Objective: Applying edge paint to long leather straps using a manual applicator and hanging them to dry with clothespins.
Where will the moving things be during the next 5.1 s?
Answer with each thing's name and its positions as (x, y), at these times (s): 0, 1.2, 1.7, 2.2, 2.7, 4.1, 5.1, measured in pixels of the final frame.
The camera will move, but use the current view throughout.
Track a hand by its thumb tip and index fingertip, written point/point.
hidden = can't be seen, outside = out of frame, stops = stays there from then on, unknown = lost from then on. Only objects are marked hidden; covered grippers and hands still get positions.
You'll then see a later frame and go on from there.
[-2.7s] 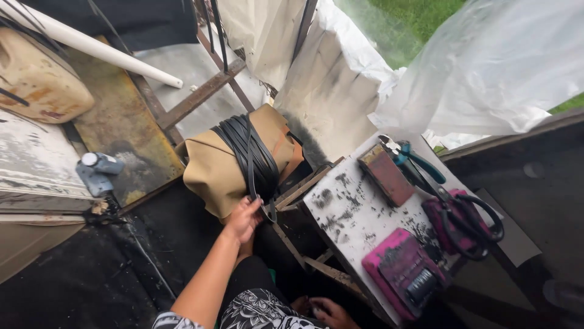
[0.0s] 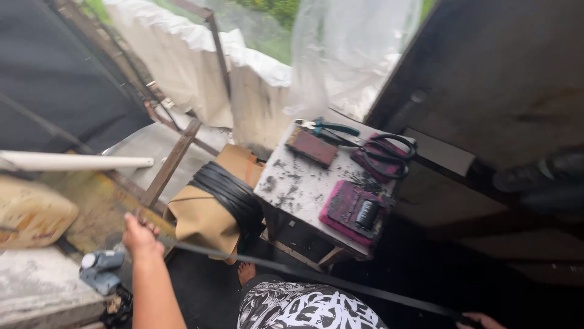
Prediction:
long black leather strap: (297, 272) (381, 295) (384, 297) (388, 290) (397, 281) (377, 293) (276, 264)
left hand: (133, 213)/(143, 213) (354, 292)/(357, 280) (363, 307)/(369, 286) (374, 295)/(370, 283) (359, 282)/(356, 273) (349, 293)/(356, 275) (276, 270)/(262, 234)
right hand: (464, 324)/(463, 313) (413, 309)/(411, 303) (409, 305)/(413, 297) (403, 288)/(413, 289) (425, 294)/(444, 287) (393, 298)/(410, 280) (399, 175)/(396, 158)

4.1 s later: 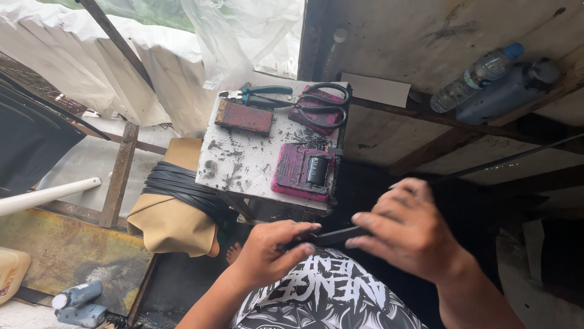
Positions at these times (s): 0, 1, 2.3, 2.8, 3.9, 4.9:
long black leather strap: (334, 236) (234, 240) (219, 209) (238, 201) (257, 204) (249, 207)
large black scissors: (308, 105) (316, 107) (290, 265) (304, 261) (311, 257) (307, 257)
left hand: (310, 244)/(314, 226) (235, 247)/(211, 216) (246, 236)/(205, 198) (260, 227)/(222, 192) (279, 232)/(249, 193) (270, 233)/(240, 192)
right hand: (349, 236)/(360, 214) (338, 117)/(333, 101) (284, 277)/(286, 270) (298, 274)/(306, 274) (301, 264)/(317, 269) (295, 263)/(309, 269)

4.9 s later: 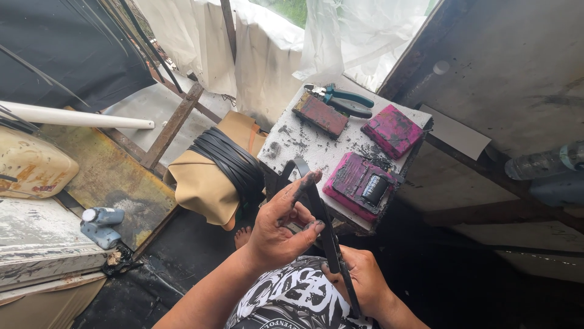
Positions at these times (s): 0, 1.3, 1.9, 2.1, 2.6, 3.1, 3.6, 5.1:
long black leather strap: (311, 194) (309, 198) (305, 199) (302, 201) (301, 201) (302, 195) (295, 190) (297, 187)
large black scissors: (341, 263) (340, 262) (337, 267) (336, 268) (333, 268) (333, 261) (332, 263) (331, 254)
left hand: (321, 226)/(309, 177) (316, 226)/(306, 179) (314, 228)/(298, 181) (312, 232)/(297, 183) (301, 214)/(298, 186) (309, 224)/(297, 181) (299, 207)/(287, 173) (304, 212)/(289, 170)
right hand: (324, 265)/(335, 276) (320, 263)/(338, 276) (314, 269)/(312, 264) (317, 269)/(325, 277) (313, 269)/(324, 277) (313, 261)/(324, 271) (311, 265)/(319, 267) (311, 253)/(328, 267)

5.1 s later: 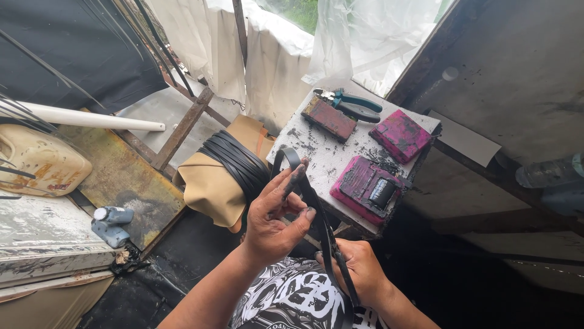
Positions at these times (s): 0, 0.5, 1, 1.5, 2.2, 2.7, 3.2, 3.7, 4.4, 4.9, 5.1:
long black leather strap: (306, 187) (299, 182) (303, 189) (301, 187) (308, 195) (305, 191) (302, 200) (306, 196) (299, 197) (287, 184) (300, 186)
left hand: (312, 212)/(299, 170) (304, 202)/(289, 163) (309, 213)/(297, 173) (307, 211)/(290, 168) (314, 218)/(302, 177) (311, 217)/(295, 171) (298, 206)/(300, 183) (311, 222)/(299, 179) (298, 206)/(296, 181) (294, 205)/(277, 159) (306, 212)/(291, 167)
right hand: (318, 254)/(334, 268) (320, 256)/(327, 265) (318, 251)/(335, 268) (316, 257)/(332, 267) (327, 258)/(338, 271) (312, 259)/(319, 261) (316, 259)/(336, 274) (313, 259)/(314, 263) (313, 260)/(325, 272) (314, 259)/(317, 262) (314, 257)/(319, 263)

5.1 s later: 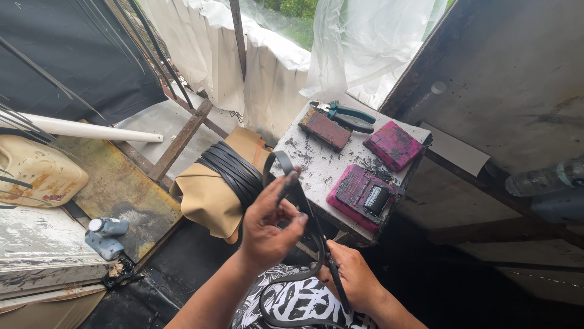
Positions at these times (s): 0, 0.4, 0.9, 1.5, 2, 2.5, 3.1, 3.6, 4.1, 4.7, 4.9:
long black leather strap: (297, 192) (307, 199) (290, 191) (303, 211) (296, 201) (298, 195) (301, 197) (311, 205) (302, 199) (315, 207) (313, 210)
large black scissors: (329, 260) (333, 258) (328, 261) (347, 247) (343, 237) (328, 262) (330, 261) (333, 262) (327, 261) (334, 260) (332, 258)
left hand: (302, 217)/(288, 174) (311, 222)/(298, 183) (298, 214)/(279, 172) (303, 224)/(289, 187) (299, 222)/(283, 175) (304, 218)/(289, 178) (308, 222)/(295, 183) (316, 230)/(307, 191) (305, 219)/(293, 182) (317, 231)/(307, 191) (305, 210)/(305, 193)
right hand: (311, 262)/(316, 269) (317, 259)/(331, 274) (310, 264)/(322, 277) (325, 258)/(323, 266) (324, 248)/(322, 253) (308, 268)/(314, 269) (313, 263)/(318, 276) (314, 260)/(320, 274) (312, 265)/(319, 274) (317, 257)/(323, 272) (315, 260)/(327, 275)

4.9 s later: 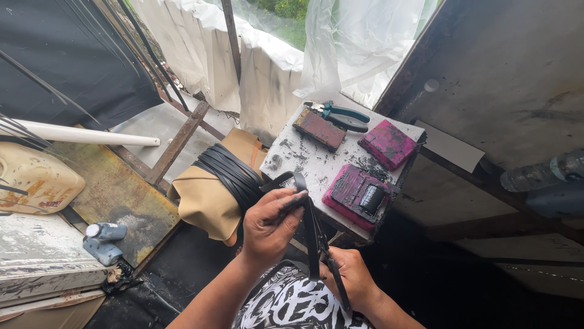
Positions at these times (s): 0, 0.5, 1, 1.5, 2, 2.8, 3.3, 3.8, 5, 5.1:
long black leather strap: (308, 210) (312, 201) (309, 210) (308, 209) (307, 210) (305, 206) (307, 208) (303, 201) (311, 210) (303, 199)
large black scissors: (328, 258) (332, 258) (330, 263) (330, 266) (329, 269) (327, 268) (330, 270) (327, 266) stops
left hand: (300, 210)/(300, 193) (313, 226)/(305, 187) (301, 213)/(301, 193) (310, 235)/(302, 195) (308, 237)/(302, 197) (307, 233)/(294, 192) (310, 236)/(299, 197) (307, 227)/(293, 189) (308, 216)/(306, 195) (306, 218)/(296, 184)
right hand: (312, 260)/(325, 275) (315, 259)/(310, 259) (313, 264)/(325, 280) (311, 268)/(301, 248) (310, 270)/(303, 263) (306, 268)/(305, 269) (312, 267)/(321, 283) (308, 266)/(317, 275) (314, 264)/(327, 279) (313, 264)/(322, 277)

